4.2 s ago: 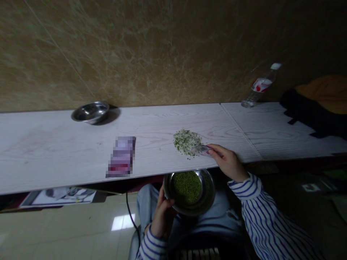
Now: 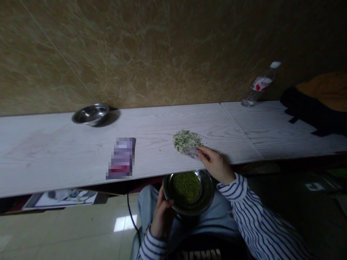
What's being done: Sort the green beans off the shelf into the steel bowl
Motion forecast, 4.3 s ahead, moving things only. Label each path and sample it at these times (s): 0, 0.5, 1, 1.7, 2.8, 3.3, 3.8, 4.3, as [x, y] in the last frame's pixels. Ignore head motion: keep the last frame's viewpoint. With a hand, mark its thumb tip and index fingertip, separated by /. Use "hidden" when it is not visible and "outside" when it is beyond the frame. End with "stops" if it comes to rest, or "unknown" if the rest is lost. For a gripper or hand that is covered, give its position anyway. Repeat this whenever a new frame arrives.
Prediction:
clear plastic scraper: [191, 151] [194, 143] [196, 135] [177, 135] [189, 147] [185, 158] [196, 161] [182, 164]
right hand: [200, 154]/[194, 148] [202, 144]/[197, 140] [203, 136]/[199, 133] [183, 133]/[178, 133] [197, 146]/[191, 144] [195, 157]/[189, 157] [206, 162]/[201, 160] [192, 165]/[187, 161]

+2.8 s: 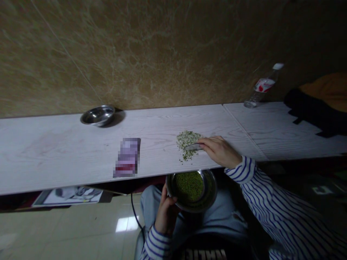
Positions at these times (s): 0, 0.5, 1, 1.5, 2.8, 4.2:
clear plastic scraper: [193, 147] [189, 157] [199, 161] [186, 163] [193, 160] [191, 151]
right hand: [201, 146]/[194, 144] [199, 157]/[193, 156] [210, 161]/[204, 160] [196, 165]/[191, 161] [201, 162]/[195, 157] [199, 152]/[194, 149]

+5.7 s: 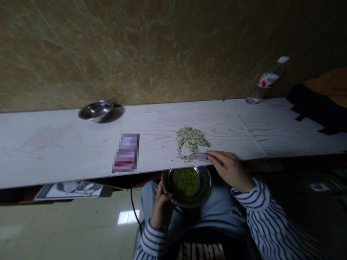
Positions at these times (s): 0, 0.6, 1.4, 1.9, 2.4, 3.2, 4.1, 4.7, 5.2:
clear plastic scraper: [200, 156] [204, 157] [207, 155] [205, 155] [203, 159] [198, 163] [198, 159] [195, 159] [189, 161]
right hand: [210, 156]/[204, 153] [214, 157]/[207, 154] [218, 156]/[212, 153] [215, 156]/[209, 152] [213, 158]/[207, 155] [210, 161]/[203, 159] [207, 159]/[201, 156] [204, 159]/[198, 155] [199, 161]/[193, 157]

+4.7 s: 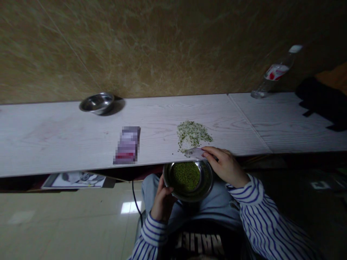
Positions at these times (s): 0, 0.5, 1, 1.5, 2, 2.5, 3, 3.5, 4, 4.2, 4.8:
steel bowl of green beans: [188, 181] [187, 180] [180, 179] [181, 179] [181, 179] [178, 180] [178, 180] [184, 180] [187, 179] stops
clear plastic scraper: [196, 153] [190, 154] [189, 150] [193, 149] [190, 150] [183, 151] [179, 159] [182, 148] [192, 134] [195, 131] [192, 140]
left hand: [172, 187]/[169, 169] [171, 186]/[167, 168] [165, 185]/[162, 170] [165, 185]/[162, 169] [166, 185]/[162, 168] [163, 186]/[160, 169] [163, 186]/[159, 169] [169, 185]/[166, 167] [171, 184]/[168, 166] stops
right hand: [205, 153]/[199, 149] [200, 154]/[194, 151] [198, 153]/[193, 147] [201, 152]/[197, 147] [198, 153]/[193, 148] [192, 152]/[187, 147] [189, 158]/[183, 155] [191, 148]/[186, 144] [200, 134]/[196, 130] [203, 132]/[199, 128] [201, 140]/[195, 137]

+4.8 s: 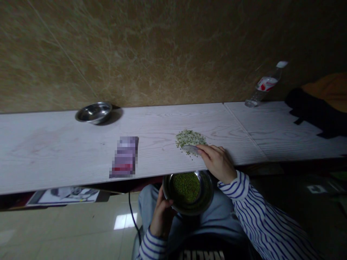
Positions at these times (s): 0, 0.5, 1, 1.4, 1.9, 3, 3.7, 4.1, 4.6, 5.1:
steel bowl of green beans: [188, 192] [188, 192] [189, 193] [189, 192] [188, 192] [186, 192] [185, 192] [179, 192] [177, 197] [185, 194]
clear plastic scraper: [191, 149] [191, 153] [192, 156] [199, 159] [200, 156] [188, 152] [185, 168] [180, 154] [181, 167] [209, 159]
left hand: [172, 198]/[168, 179] [172, 199]/[168, 179] [172, 199]/[168, 179] [173, 199]/[169, 179] [171, 199]/[167, 179] [170, 198]/[166, 179] [170, 198]/[165, 178] [164, 200]/[160, 178] [162, 207]/[157, 185] [173, 204]/[169, 184]
right hand: [200, 150]/[194, 147] [200, 154]/[195, 150] [202, 157]/[195, 155] [210, 161]/[204, 157] [208, 158]/[202, 153] [196, 154]/[191, 150] [194, 166]/[187, 163] [189, 155]/[182, 150] [189, 164]/[182, 162] [218, 160]/[214, 155]

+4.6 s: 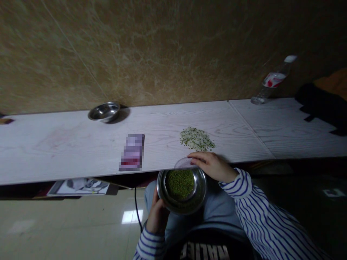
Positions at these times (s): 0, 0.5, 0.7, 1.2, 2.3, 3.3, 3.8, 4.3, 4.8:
steel bowl of green beans: [182, 191] [189, 189] [194, 187] [194, 187] [190, 188] [196, 189] [198, 189] stops
clear plastic scraper: [185, 162] [212, 155] [217, 154] [227, 144] [203, 145] [215, 130] [216, 135] [212, 139] [212, 137]
left hand: [167, 200]/[163, 179] [178, 197]/[174, 178] [180, 195]/[178, 178] [179, 190]/[176, 175] [175, 193]/[169, 174] [180, 192]/[176, 175] [181, 191]/[179, 175] stops
right hand: [193, 159]/[186, 158] [222, 156]/[217, 151] [225, 155]/[222, 151] [233, 147]/[231, 144] [209, 141]/[204, 142] [217, 128]/[216, 125] [218, 134]/[218, 132] [214, 138]/[213, 135] [214, 137]/[213, 135]

